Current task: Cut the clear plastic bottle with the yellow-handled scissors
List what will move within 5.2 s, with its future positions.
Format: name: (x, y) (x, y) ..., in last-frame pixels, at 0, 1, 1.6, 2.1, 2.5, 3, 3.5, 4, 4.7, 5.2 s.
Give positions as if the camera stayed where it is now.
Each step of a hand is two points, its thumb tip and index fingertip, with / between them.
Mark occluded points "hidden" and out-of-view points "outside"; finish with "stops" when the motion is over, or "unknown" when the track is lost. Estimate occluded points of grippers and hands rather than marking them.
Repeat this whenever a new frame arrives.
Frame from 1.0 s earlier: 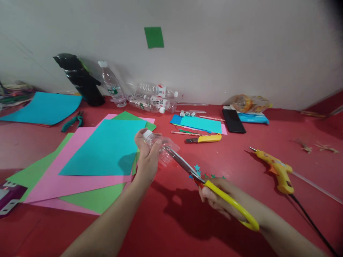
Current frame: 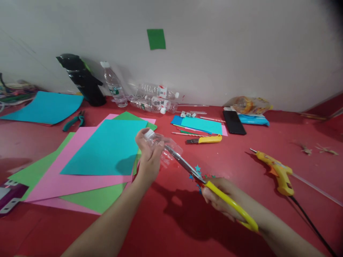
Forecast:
clear plastic bottle top with white cap: (162, 146) (168, 149) (168, 148) (169, 150) (169, 150) (169, 150) (169, 150) (162, 142) (166, 147) (172, 149)
yellow-handled scissors: (208, 185) (209, 186) (210, 186) (210, 185) (211, 185) (211, 185) (209, 184) (209, 180) (202, 175) (203, 175)
left hand: (163, 140)/(150, 131) (171, 147)/(158, 135) (172, 148)/(159, 136) (172, 151)/(162, 137) (171, 151)/(163, 137) (170, 151)/(163, 137) (172, 152)/(163, 136) (166, 145)/(152, 126) (172, 152)/(161, 127) (176, 154)/(173, 142)
right hand: (196, 189)/(211, 200) (201, 188)/(208, 202) (195, 189)/(211, 200) (202, 188)/(210, 202) (196, 190)/(211, 199) (195, 192)/(212, 199) (197, 187)/(209, 201) (198, 185)/(208, 194) (190, 179)/(203, 184) (190, 178)/(203, 183)

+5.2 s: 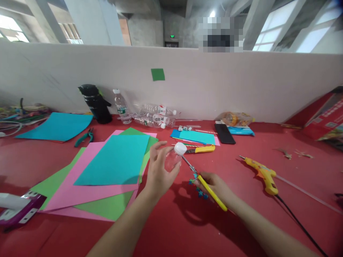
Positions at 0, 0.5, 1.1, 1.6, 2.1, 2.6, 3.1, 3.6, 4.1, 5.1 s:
clear plastic bottle top with white cap: (174, 156) (176, 158) (171, 155) (169, 154) (173, 157) (166, 154) (162, 153) (166, 155) stops
yellow-handled scissors: (200, 178) (201, 181) (215, 163) (204, 183) (205, 180) (209, 182) (211, 183) (210, 181) (208, 183) (208, 186)
left hand: (177, 160)/(175, 150) (178, 161)/(175, 151) (175, 159)/(169, 145) (168, 152)/(168, 146) (169, 151)/(171, 148) (161, 153)/(164, 146) (157, 150)/(161, 145) (160, 151)/(162, 147) (164, 153)/(163, 149) (167, 150)/(166, 148)
right hand: (190, 181)/(201, 187) (190, 183)/(201, 188) (204, 165)/(212, 174) (196, 186)/(206, 189) (199, 183)/(206, 187) (202, 189)/(210, 194) (207, 193)/(212, 196) (205, 187)/(213, 196) (204, 191)/(212, 197) (205, 195)/(212, 203)

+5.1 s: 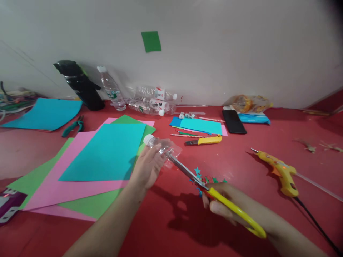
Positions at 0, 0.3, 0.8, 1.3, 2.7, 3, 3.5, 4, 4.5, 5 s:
clear plastic bottle top with white cap: (162, 151) (161, 150) (160, 150) (163, 150) (167, 152) stops
left hand: (162, 143)/(161, 141) (162, 142)/(161, 141) (162, 143)/(160, 141) (164, 144)/(161, 140) (170, 148)/(164, 143) (170, 147)/(164, 142) (173, 149)/(169, 145) (171, 150)/(167, 145) stops
right hand: (209, 209)/(216, 211) (205, 195)/(215, 209) (206, 201)/(215, 210) (199, 198)/(217, 208) (201, 195)/(214, 208) (198, 196)/(213, 207) (199, 196)/(214, 207) (198, 196)/(213, 207) (205, 195)/(213, 206) (203, 194)/(212, 205)

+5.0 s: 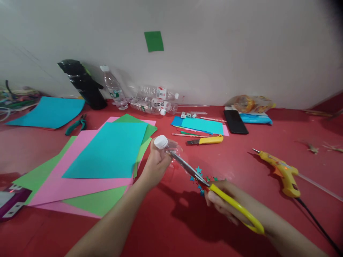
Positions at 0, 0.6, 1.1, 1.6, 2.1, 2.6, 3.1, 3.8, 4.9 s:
right hand: (205, 192)/(213, 204) (205, 196)/(215, 206) (203, 191)/(212, 206) (202, 194)/(214, 207) (203, 192)/(213, 205) (203, 194)/(214, 206) (199, 194)/(213, 207) (203, 193)/(212, 208) (196, 195)/(215, 204)

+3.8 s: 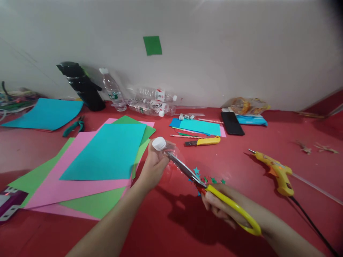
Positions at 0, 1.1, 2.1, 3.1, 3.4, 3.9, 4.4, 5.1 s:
clear plastic bottle top with white cap: (168, 153) (168, 153) (163, 149) (164, 152) (166, 150) (164, 151) stops
yellow-handled scissors: (210, 189) (209, 189) (208, 185) (208, 183) (209, 182) (209, 184) (209, 189) (209, 191)
left hand: (172, 152)/(168, 145) (171, 155)/(168, 146) (162, 148)/(159, 138) (163, 151)/(162, 141) (167, 147)/(164, 139) (165, 145)/(162, 140) (160, 142)/(159, 141) (162, 143)/(162, 142)
right hand: (200, 193)/(210, 207) (194, 195)/(213, 203) (196, 187)/(207, 198) (197, 186)/(209, 195) (200, 185)/(211, 195) (202, 191)/(210, 199) (206, 202)/(212, 208) (205, 199)/(215, 210)

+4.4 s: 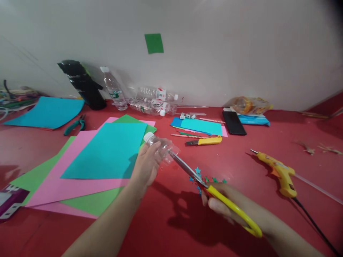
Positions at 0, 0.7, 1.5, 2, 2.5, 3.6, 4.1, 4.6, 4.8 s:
clear plastic bottle top with white cap: (161, 148) (163, 149) (164, 149) (163, 148) (165, 150) (169, 151) stops
left hand: (161, 141)/(160, 140) (163, 142)/(162, 141) (164, 144)/(162, 140) (163, 143)/(161, 139) (166, 145)/(164, 140) (170, 148)/(169, 143) (173, 150)/(172, 146) (172, 153)/(171, 145) (171, 154)/(171, 146)
right hand: (208, 202)/(213, 209) (206, 200)/(217, 211) (205, 199)/(216, 210) (200, 197)/(213, 208) (202, 195)/(215, 206) (202, 193)/(212, 207) (202, 193)/(215, 205) (198, 192)/(212, 205) (196, 195)/(213, 205)

